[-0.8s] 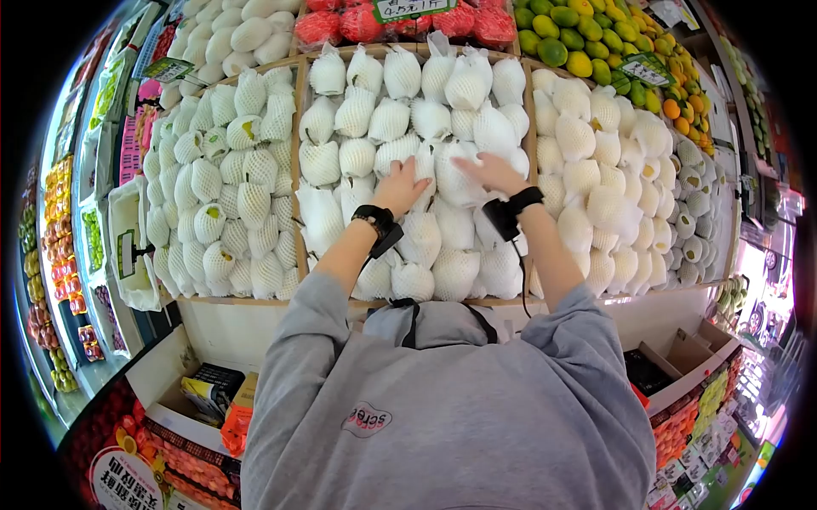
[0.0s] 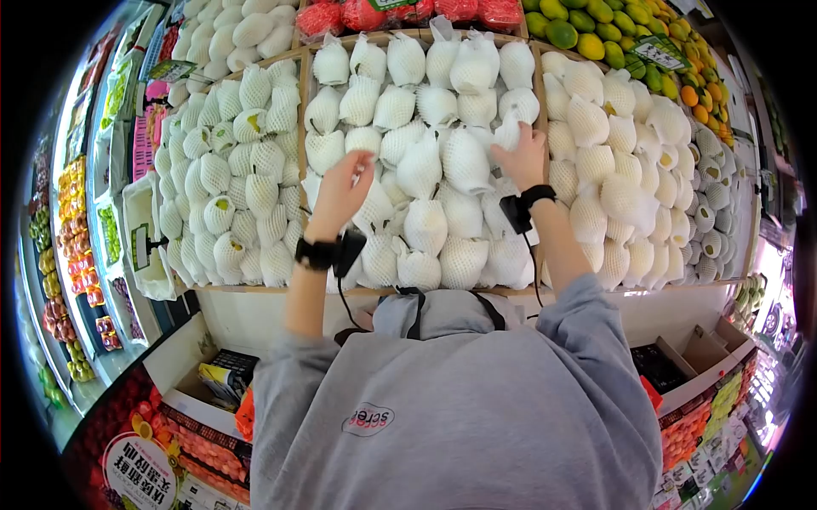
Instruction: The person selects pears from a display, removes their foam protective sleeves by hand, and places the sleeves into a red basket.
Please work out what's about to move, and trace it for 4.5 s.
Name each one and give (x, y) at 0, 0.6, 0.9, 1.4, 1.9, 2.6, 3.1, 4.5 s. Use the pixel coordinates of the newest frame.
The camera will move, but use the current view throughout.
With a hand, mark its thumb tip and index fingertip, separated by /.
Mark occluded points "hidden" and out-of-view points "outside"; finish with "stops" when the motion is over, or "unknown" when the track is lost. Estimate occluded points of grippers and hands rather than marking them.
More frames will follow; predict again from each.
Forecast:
pear in white foam sleeve: (474, 68) (482, 57) (454, 65) (379, 149) (382, 155) (369, 169) stops
pear in white foam sleeve: (511, 139) (516, 153) stops
left hand: (373, 167)/(373, 157) (493, 81)/(456, 53) (463, 72)/(434, 58) (392, 172)/(363, 140) (395, 172)/(364, 146) (353, 202)/(351, 188) (469, 292)/(465, 276) outside
right hand: (495, 146)/(521, 123) (504, 163)/(534, 149) (549, 194)/(567, 183) (532, 199)/(551, 178) (518, 229)/(532, 205) (584, 277)/(587, 264) (629, 280)/(626, 266) outside

